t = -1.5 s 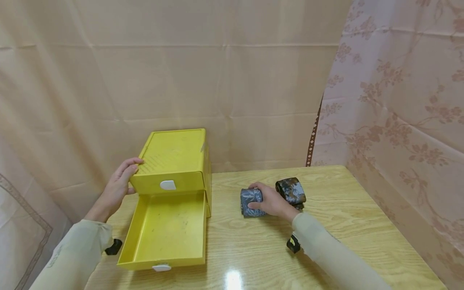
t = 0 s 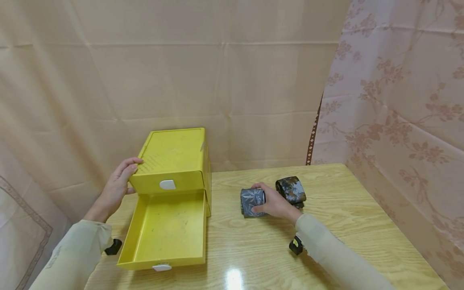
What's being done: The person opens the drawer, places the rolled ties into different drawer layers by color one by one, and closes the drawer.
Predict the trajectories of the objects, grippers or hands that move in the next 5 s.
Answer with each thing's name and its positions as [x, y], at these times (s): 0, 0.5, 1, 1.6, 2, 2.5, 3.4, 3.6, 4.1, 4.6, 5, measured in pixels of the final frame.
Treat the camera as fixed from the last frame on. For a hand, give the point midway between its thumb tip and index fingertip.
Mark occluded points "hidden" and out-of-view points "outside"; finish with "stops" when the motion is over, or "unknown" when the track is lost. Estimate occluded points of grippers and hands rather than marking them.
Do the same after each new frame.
gray leaf-patterned rolled tie: [253, 202] [253, 203] [252, 203] [250, 202] [249, 201] [249, 200] [249, 200] [249, 200] [246, 199] [244, 200] [241, 201]
right hand: [251, 198] [251, 198] [250, 198] [249, 197] [248, 197] [249, 195] [250, 194] [250, 194] [246, 195] [243, 196] [239, 196]

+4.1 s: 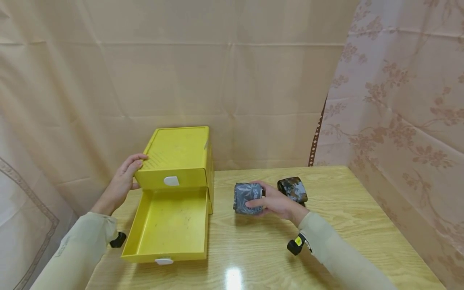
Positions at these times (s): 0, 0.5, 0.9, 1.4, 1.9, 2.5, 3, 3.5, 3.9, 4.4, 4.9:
gray leaf-patterned rolled tie: [248, 198] [246, 199] [243, 200] [238, 199] [233, 199] [226, 199] [220, 199] [213, 200] [204, 201] [193, 202] [181, 205]
right hand: [248, 194] [245, 195] [241, 195] [237, 193] [233, 193] [225, 193] [218, 193] [213, 193] [204, 193] [194, 194] [183, 196]

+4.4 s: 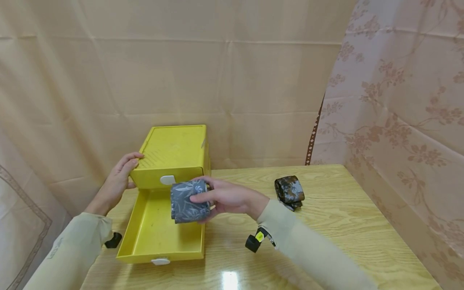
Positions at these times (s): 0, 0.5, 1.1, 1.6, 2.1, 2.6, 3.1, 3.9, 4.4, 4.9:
gray leaf-patterned rolled tie: [190, 201] [178, 205] [159, 209] [157, 210] [161, 209] [163, 211] [164, 213] stops
right hand: [191, 193] [180, 195] [162, 198] [158, 201] [161, 200] [162, 202] [167, 201] stops

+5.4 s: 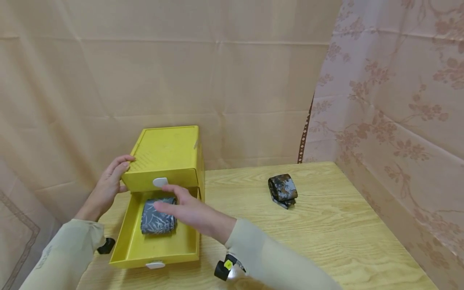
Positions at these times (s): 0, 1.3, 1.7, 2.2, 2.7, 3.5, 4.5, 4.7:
right hand: [158, 195] [146, 244] [146, 261] [148, 277] [151, 279] [153, 272] stops

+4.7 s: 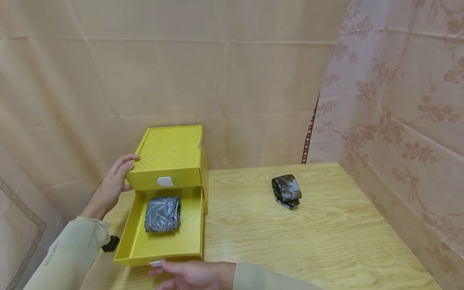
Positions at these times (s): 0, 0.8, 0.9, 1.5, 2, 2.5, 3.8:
gray leaf-patterned rolled tie: [162, 215] [162, 212] [163, 211] [164, 208] [164, 206] [165, 203] [166, 200]
yellow plastic drawer with white handle: [163, 234] [162, 231] [162, 231] [163, 227] [163, 226] [164, 223] [165, 219]
right hand: [156, 268] [152, 266] [152, 265] [154, 259] [155, 256] [157, 250] [156, 242]

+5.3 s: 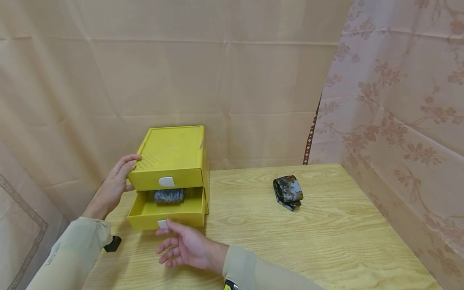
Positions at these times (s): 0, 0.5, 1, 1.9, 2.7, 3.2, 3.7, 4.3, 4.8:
yellow plastic drawer with white handle: [168, 211] [168, 208] [170, 205] [170, 202] [171, 201] [172, 197] stops
right hand: [161, 227] [162, 222] [164, 216] [166, 210] [167, 207] [168, 202] stops

